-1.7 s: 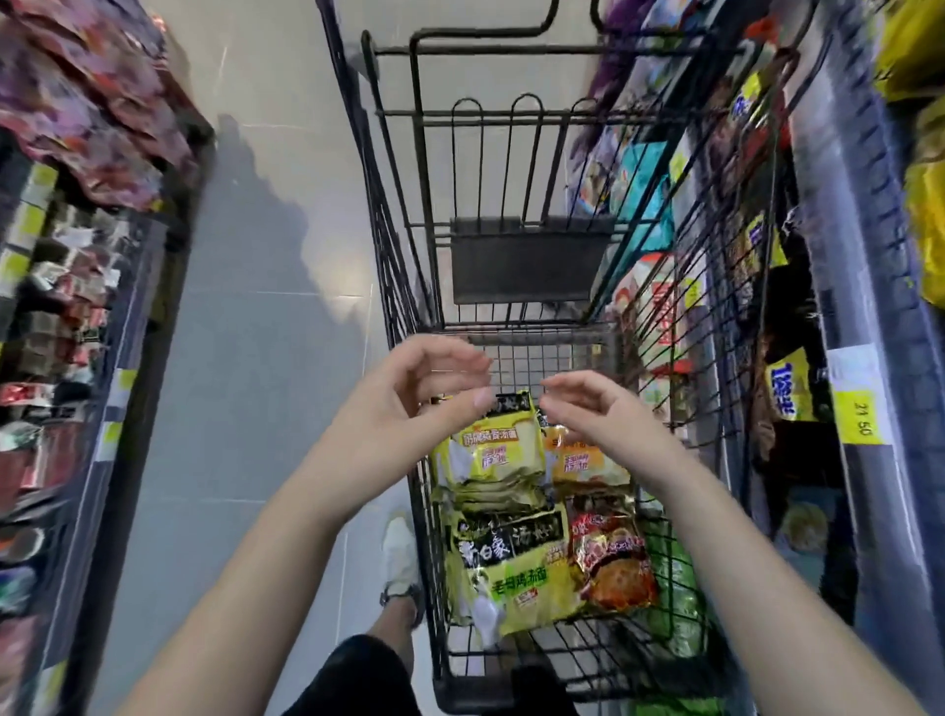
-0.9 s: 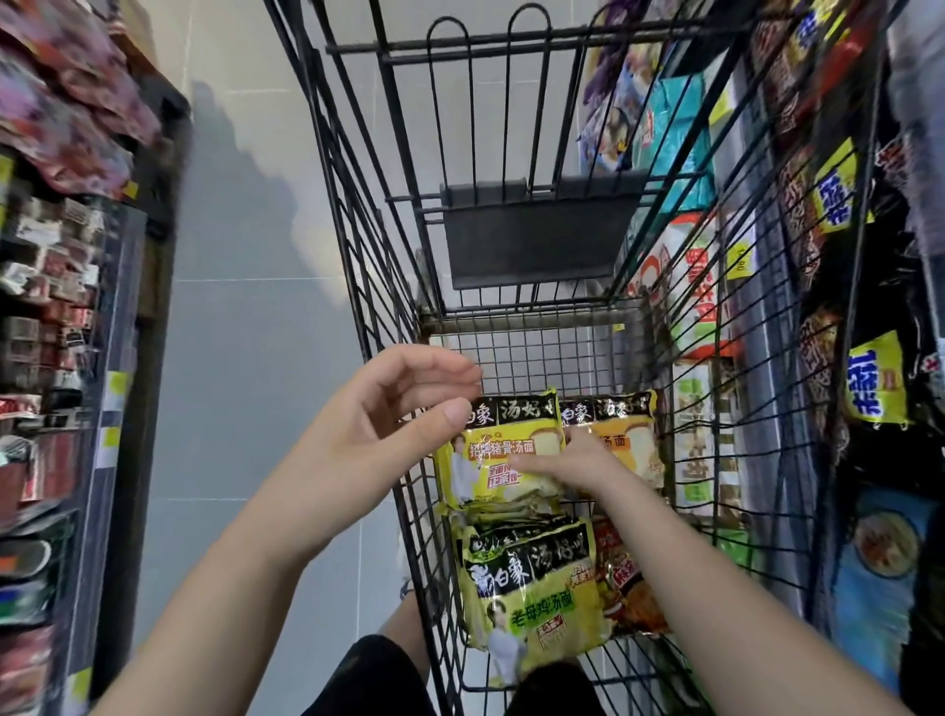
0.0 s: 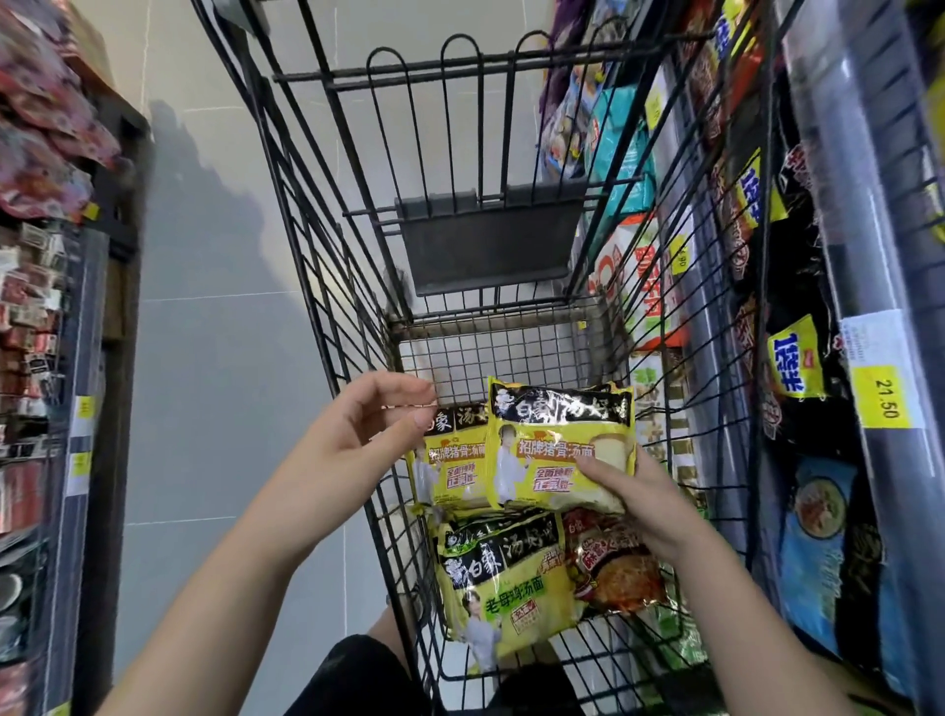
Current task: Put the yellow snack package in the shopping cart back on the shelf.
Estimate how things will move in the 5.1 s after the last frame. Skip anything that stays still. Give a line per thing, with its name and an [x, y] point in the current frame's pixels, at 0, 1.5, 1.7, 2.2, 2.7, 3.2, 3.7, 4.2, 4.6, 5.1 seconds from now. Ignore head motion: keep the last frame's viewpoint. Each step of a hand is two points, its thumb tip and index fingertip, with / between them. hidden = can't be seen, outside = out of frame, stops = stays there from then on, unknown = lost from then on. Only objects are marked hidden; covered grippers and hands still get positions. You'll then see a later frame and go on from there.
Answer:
yellow pork-bone noodle packet: [561, 446] [683, 453] [696, 454] [704, 466] [744, 464] outside hidden hidden hidden hidden
yellow pork-bone noodle packet: [455, 456] [474, 445] [476, 447] [488, 444] [509, 419] [473, 289] hidden hidden hidden hidden
left hand: [425, 414]/[427, 392] [483, 472]/[416, 419] [483, 473]/[405, 435] [490, 470]/[438, 446] [499, 430]/[477, 419] [468, 335]/[428, 303] unknown
right hand: [575, 464]/[580, 446] [710, 478]/[673, 448] [725, 480]/[680, 446] [720, 488]/[688, 457] [767, 493]/[707, 437] outside/[826, 372] unknown

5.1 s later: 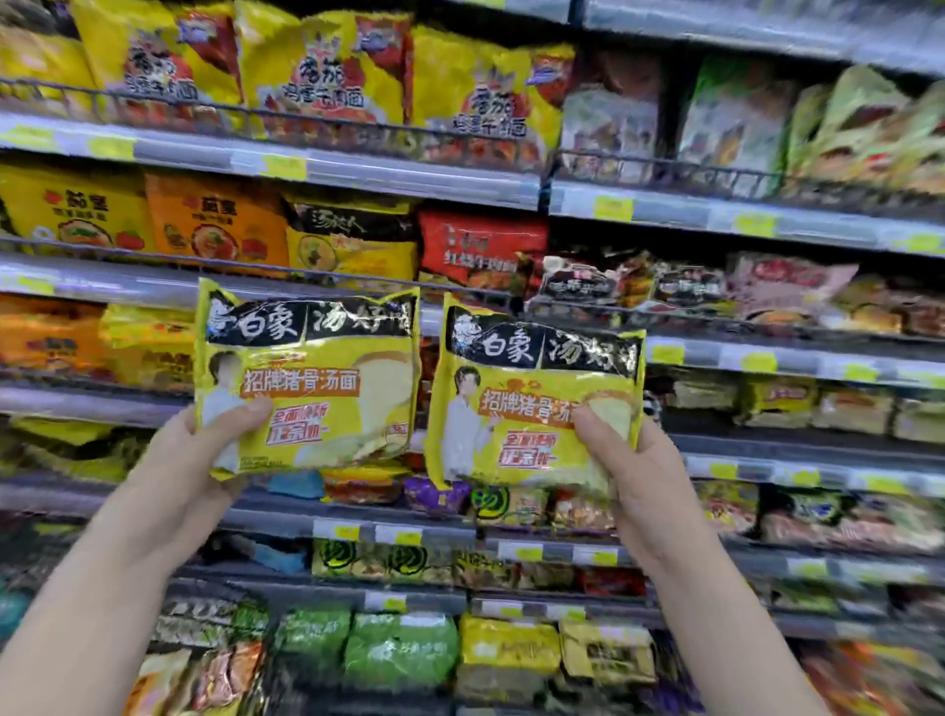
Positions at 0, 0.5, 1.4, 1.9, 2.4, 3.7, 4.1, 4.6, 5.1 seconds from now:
yellow pork-bone noodle packet: [534, 402] outside [934, 473] [873, 473] [839, 456] [725, 390] [722, 389] [719, 385] hidden
yellow pork-bone noodle packet: [307, 379] [716, 504] [796, 443] [790, 466] [767, 480] [743, 478] [743, 476] [773, 466] [783, 420]
left hand: [271, 396]/[272, 380] [687, 531]/[602, 479] [781, 452]/[717, 443] [775, 488]/[729, 481] [746, 502]/[712, 485] [719, 498]/[699, 489] [719, 497]/[700, 484] [764, 479]/[714, 467] [764, 433]/[748, 418]
right hand: [578, 418]/[568, 402] outside outside/[936, 477] [894, 483]/[871, 473] [853, 461]/[841, 456] [740, 394]/[750, 383] [735, 397]/[755, 380] [751, 404]/[762, 387] [824, 401]/[783, 404]

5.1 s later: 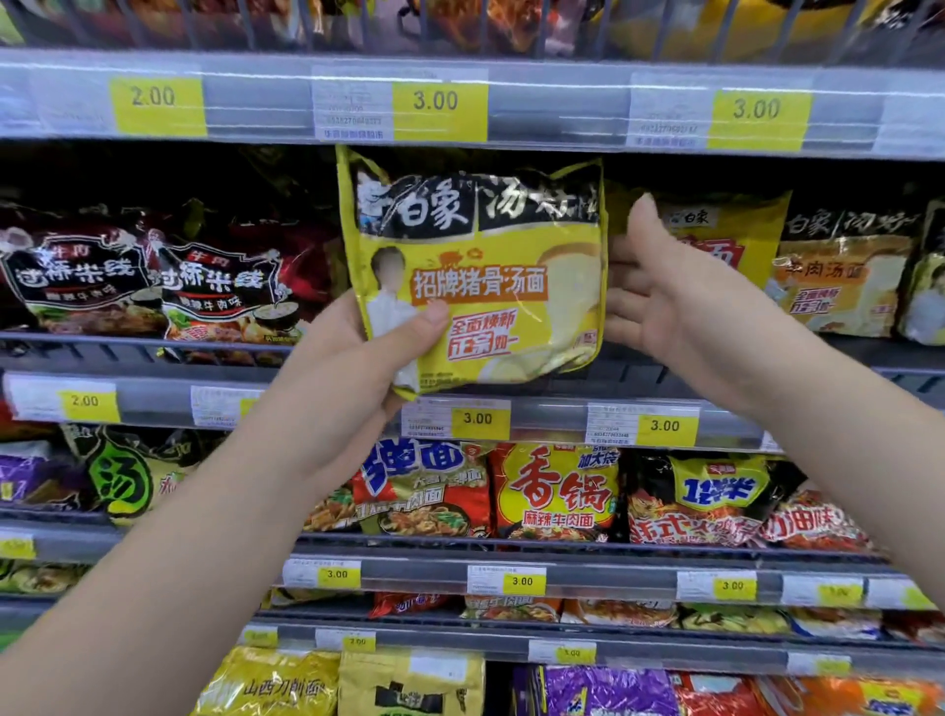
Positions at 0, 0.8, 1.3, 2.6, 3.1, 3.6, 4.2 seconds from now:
yellow pork-bone noodle packet: [475, 272] [512, 263] [513, 265] hidden hidden hidden hidden
left hand: [442, 314]/[445, 286] [485, 284]/[429, 255] [456, 295]/[410, 257] unknown
right hand: [620, 218]/[563, 253] [546, 269]/[580, 258] [556, 279]/[590, 280] unknown

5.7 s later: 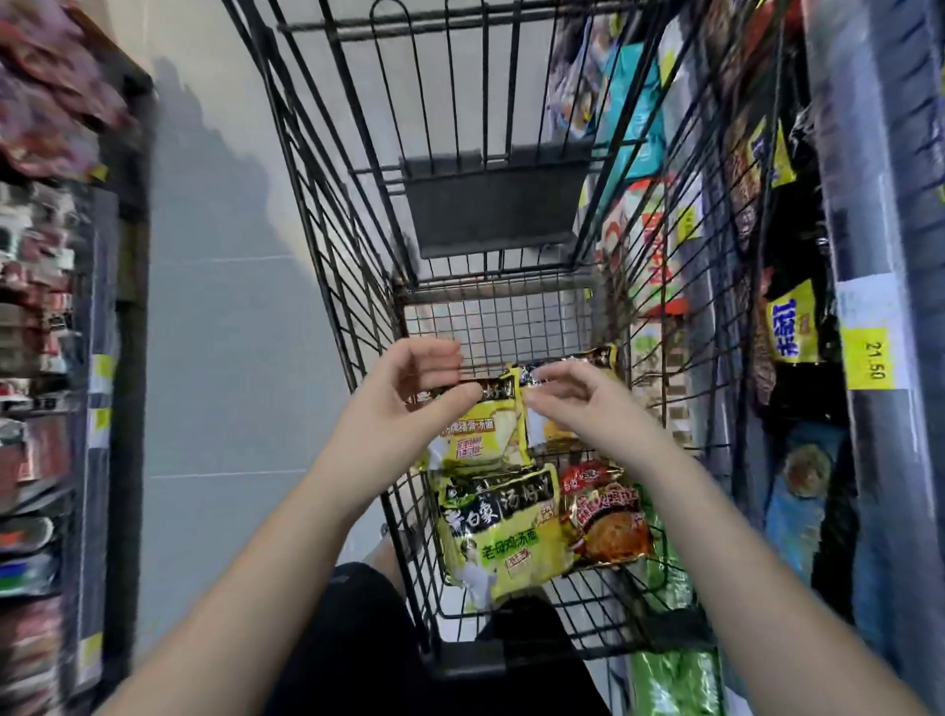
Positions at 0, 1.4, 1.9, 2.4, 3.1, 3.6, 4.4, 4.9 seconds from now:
yellow pork-bone noodle packet: [472, 424] [464, 418] [464, 419] [563, 387] [636, 411] [640, 412] [653, 413] [652, 416]
yellow pork-bone noodle packet: hidden hidden hidden [465, 417] [478, 430] [478, 430] [490, 430] [489, 429]
left hand: [475, 391]/[457, 351] [435, 336]/[441, 296] [430, 337]/[437, 304] [451, 355]/[456, 331] [483, 446]/[448, 411] [481, 448]/[446, 420] [486, 450]/[456, 400] [493, 439]/[450, 389]
right hand: [523, 393]/[529, 374] [475, 412]/[502, 413] [465, 403]/[508, 385] [580, 385]/[590, 383] [671, 426]/[651, 414] [682, 430]/[658, 410] [689, 425]/[670, 409] [688, 430]/[667, 413]

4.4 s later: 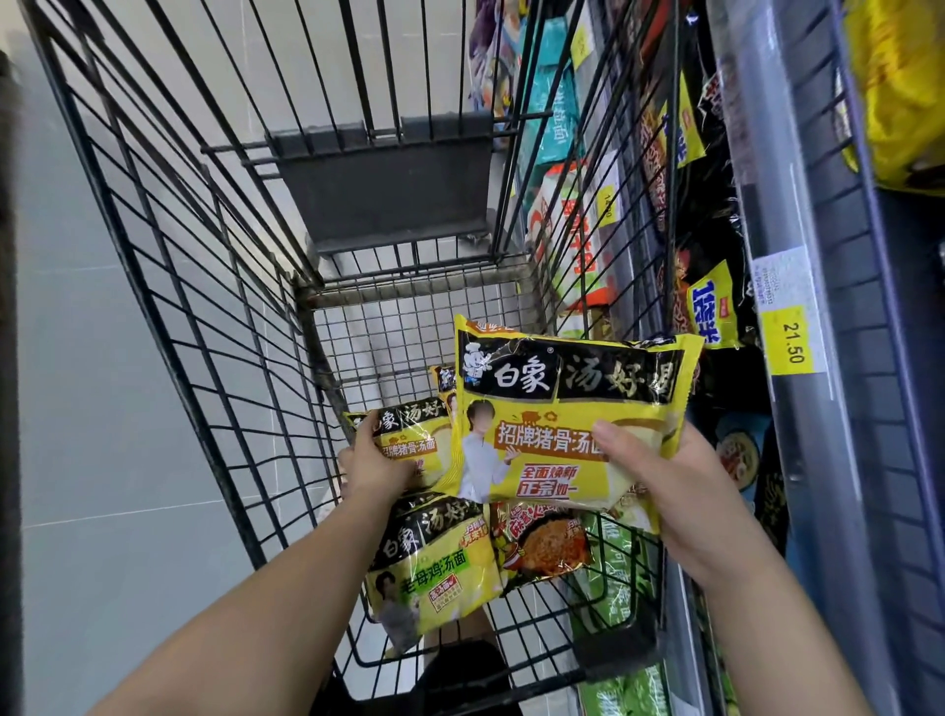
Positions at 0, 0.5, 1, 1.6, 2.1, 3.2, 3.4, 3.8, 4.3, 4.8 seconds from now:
yellow pork-bone noodle packet: [570, 419] [571, 423] [573, 421] [573, 393] hidden hidden hidden hidden hidden hidden
yellow pork-bone noodle packet: [412, 444] [410, 443] [417, 438] [330, 333] hidden hidden hidden hidden hidden hidden
left hand: [409, 466]/[374, 413] [416, 453]/[365, 401] [410, 444]/[400, 393] [356, 351]/[319, 241] unknown
right hand: [602, 435]/[590, 413] [602, 440]/[587, 417] [606, 437]/[588, 411] [619, 416]/[589, 380] unknown

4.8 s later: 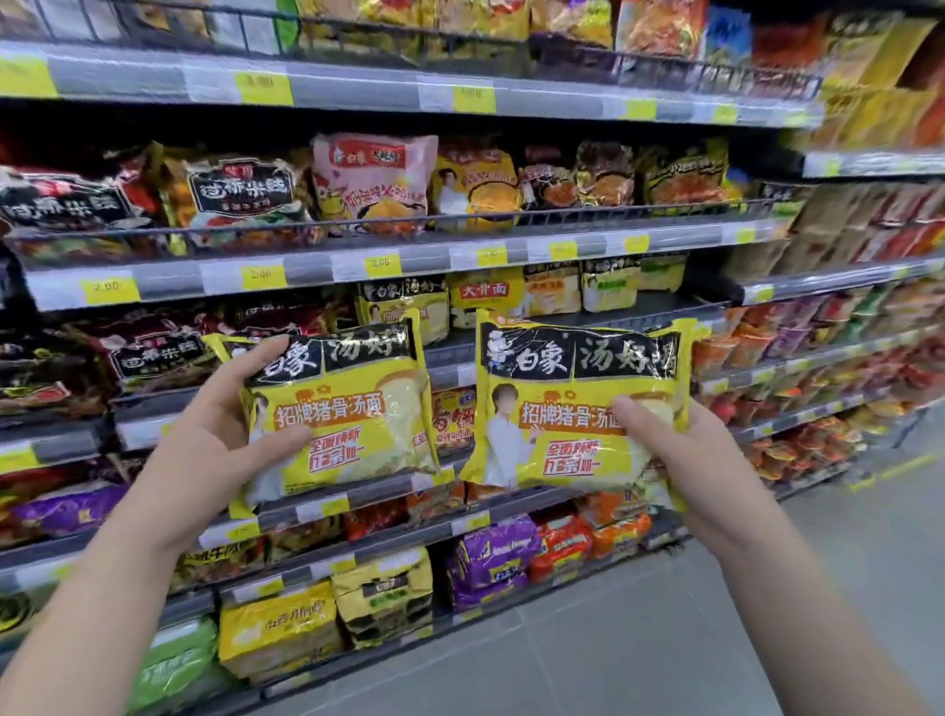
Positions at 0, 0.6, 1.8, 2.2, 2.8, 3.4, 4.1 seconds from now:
yellow pork-bone noodle packet: [580, 409] [520, 336] [413, 301] [421, 309] [417, 304] [455, 291] hidden
yellow pork-bone noodle packet: [331, 410] [371, 363] hidden hidden [385, 377] [417, 320] [419, 305]
left hand: [312, 425]/[286, 333] [358, 383]/[328, 310] unknown
right hand: [614, 401]/[601, 397] [536, 329]/[531, 328] [426, 301]/[436, 293] [433, 331]/[454, 284] [429, 328]/[454, 285] [452, 320]/[447, 304] [445, 332]/[455, 307]

